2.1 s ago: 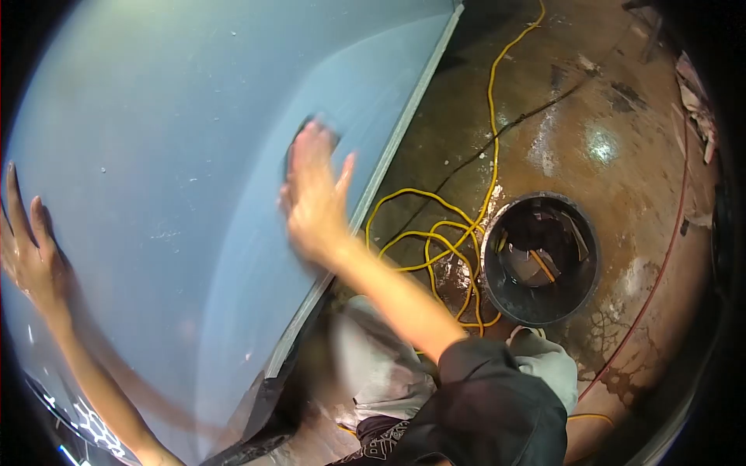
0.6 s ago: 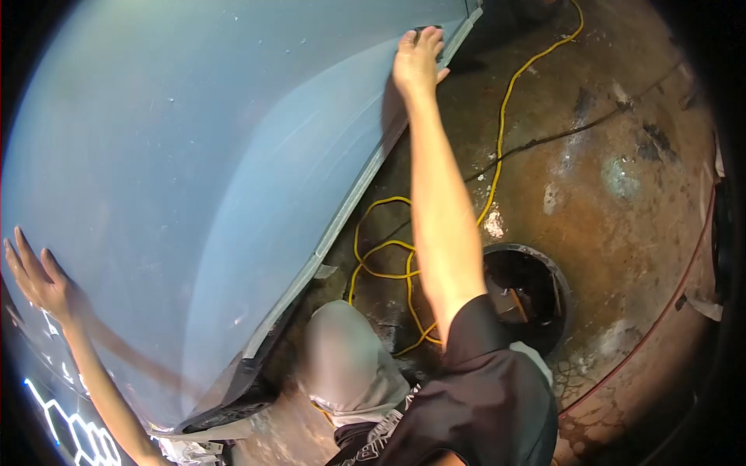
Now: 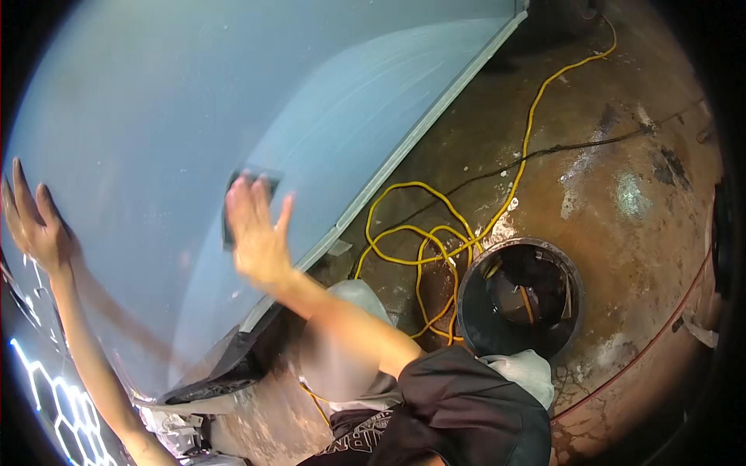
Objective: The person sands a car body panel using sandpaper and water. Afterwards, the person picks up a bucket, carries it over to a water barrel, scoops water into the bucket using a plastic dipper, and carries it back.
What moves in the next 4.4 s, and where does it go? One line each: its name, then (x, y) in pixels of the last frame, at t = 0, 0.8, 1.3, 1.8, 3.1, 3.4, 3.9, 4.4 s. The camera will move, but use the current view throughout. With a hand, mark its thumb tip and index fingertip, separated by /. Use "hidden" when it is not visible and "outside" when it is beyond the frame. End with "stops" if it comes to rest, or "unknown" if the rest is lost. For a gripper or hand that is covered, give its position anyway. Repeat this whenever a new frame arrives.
dark sandpaper sheet: (249, 204) (366, 121) (313, 148) (327, 190) (409, 108) (409, 92) (431, 44) (485, 20)
right hand: (249, 227)/(247, 185) (330, 148)/(369, 117) (286, 176)/(315, 137) (300, 203)/(340, 174) (367, 131)/(408, 109) (377, 112)/(417, 86) (396, 62)/(431, 41) (459, 16)/(488, 20)

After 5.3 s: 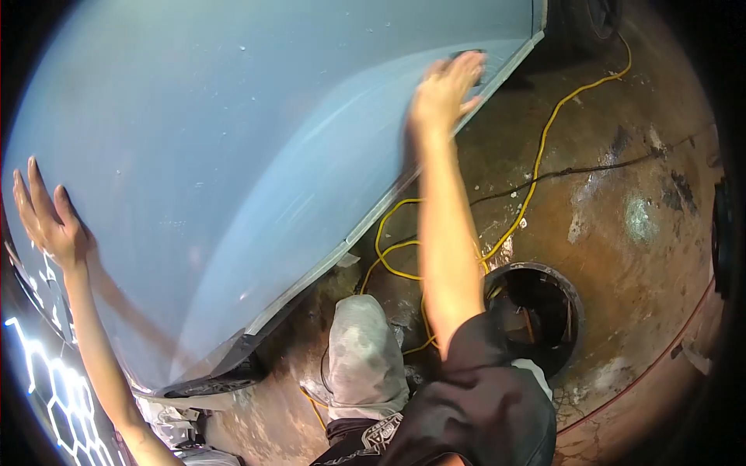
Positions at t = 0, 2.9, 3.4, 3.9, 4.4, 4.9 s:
dark sandpaper sheet: (465, 66) hidden (280, 262) (297, 246) (294, 245) (310, 205)

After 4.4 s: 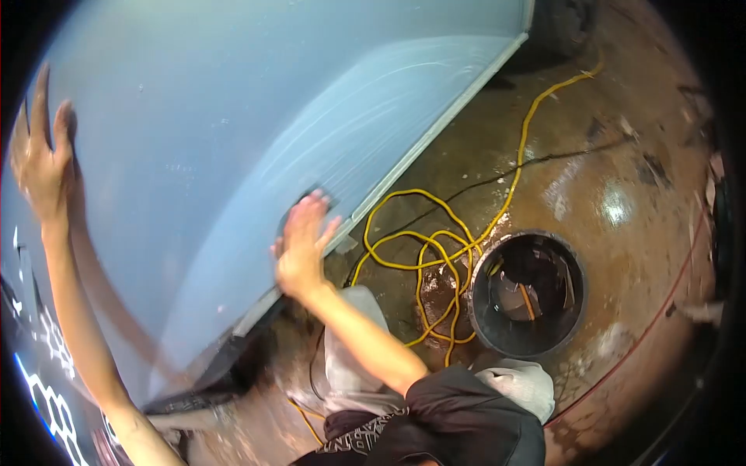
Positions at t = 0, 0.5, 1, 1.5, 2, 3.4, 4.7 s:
dark sandpaper sheet: (304, 214) (322, 172) (298, 144) (375, 81) (454, 61) (207, 323) (219, 322)
right hand: (295, 217)/(327, 179) (299, 200)/(316, 153) (294, 155)/(318, 103) (352, 91)/(394, 59) (435, 64)/(460, 54) (222, 325)/(200, 306) (231, 327)/(206, 314)

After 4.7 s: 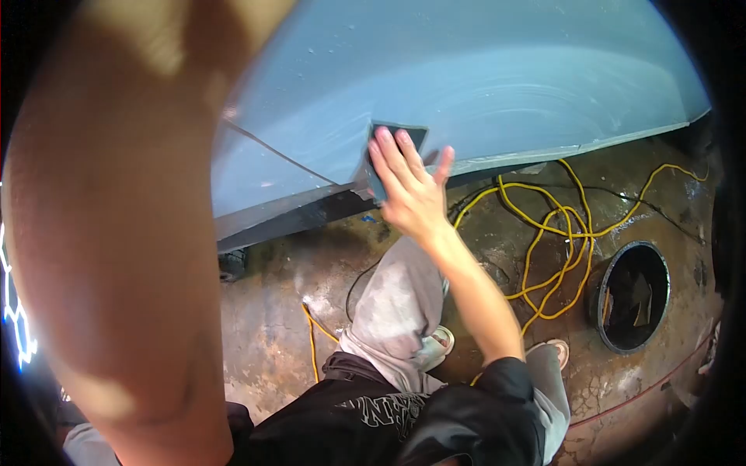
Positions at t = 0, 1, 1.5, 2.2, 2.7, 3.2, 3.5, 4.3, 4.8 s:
dark sandpaper sheet: (393, 155) (513, 86) (341, 136) (623, 118) (658, 94) (662, 105) (565, 127) (550, 184) (665, 295)
right hand: (400, 173)/(387, 131) (439, 117)/(462, 69) (392, 144)/(408, 92) (598, 107)/(623, 112) (629, 88)/(649, 84) (645, 100)/(652, 93) (547, 157)/(564, 118) (565, 181)/(562, 169) (665, 288)/(668, 288)

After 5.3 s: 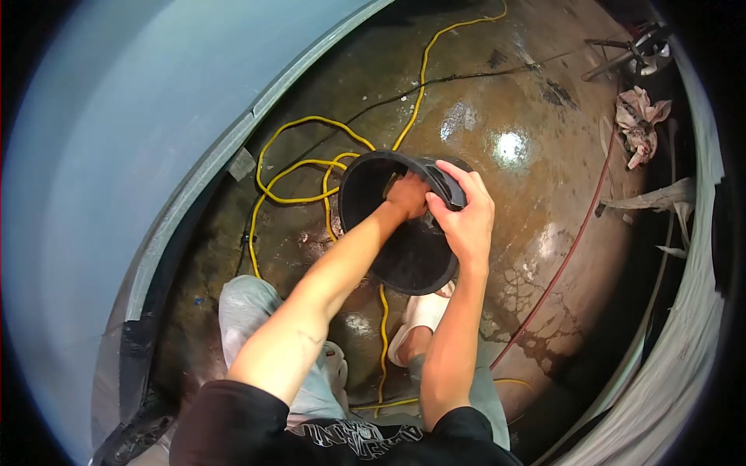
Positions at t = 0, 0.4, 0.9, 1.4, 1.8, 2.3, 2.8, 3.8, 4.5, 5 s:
dark sandpaper sheet: (448, 186) (483, 179) (456, 195) (486, 177) (516, 169) (513, 165) (529, 178) hidden (576, 408) (588, 405)
black plastic bucket: (404, 221) (427, 210) (410, 221) (415, 197) (439, 189) (440, 187) (453, 194) hidden (536, 358) (526, 369)
dark wet cloth: (408, 186) (423, 195) (412, 202) (425, 190) (328, 139) (115, 192) (85, 125) hidden (87, 60) (57, 164)
left hand: (428, 201)/(434, 182) (403, 233)/(425, 217) (435, 224)/(427, 199) (425, 226)/(433, 192) (316, 165)/(327, 105) (136, 206)/(139, 172) (103, 145)/(114, 129) unknown
right hand: (437, 195)/(444, 164) (466, 184)/(480, 156) (440, 205)/(449, 171) (471, 182)/(483, 155) (500, 170)/(514, 152) (501, 164)/(514, 150) (515, 175)/(522, 169) unknown

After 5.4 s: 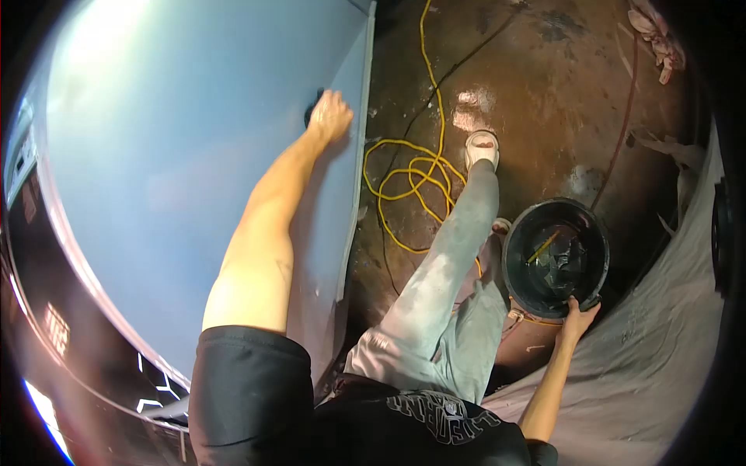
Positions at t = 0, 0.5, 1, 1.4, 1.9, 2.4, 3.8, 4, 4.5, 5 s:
dark sandpaper sheet: (587, 304) (627, 279) (690, 274) hidden hidden hidden hidden hidden hidden hidden
black plastic bucket: (556, 259) (586, 221) (641, 191) (697, 232) hidden hidden hidden hidden hidden hidden
dark wet cloth: (319, 111) (334, 161) (276, 367) (416, 412) (315, 231) hidden hidden hidden hidden hidden
left hand: (340, 123)/(336, 121) (345, 178)/(346, 173) (270, 363)/(268, 368) (392, 410)/(392, 409) (289, 226)/(307, 218) unknown
right hand: (572, 300)/(592, 292) (611, 270)/(629, 265) (670, 268)/(686, 248) unknown

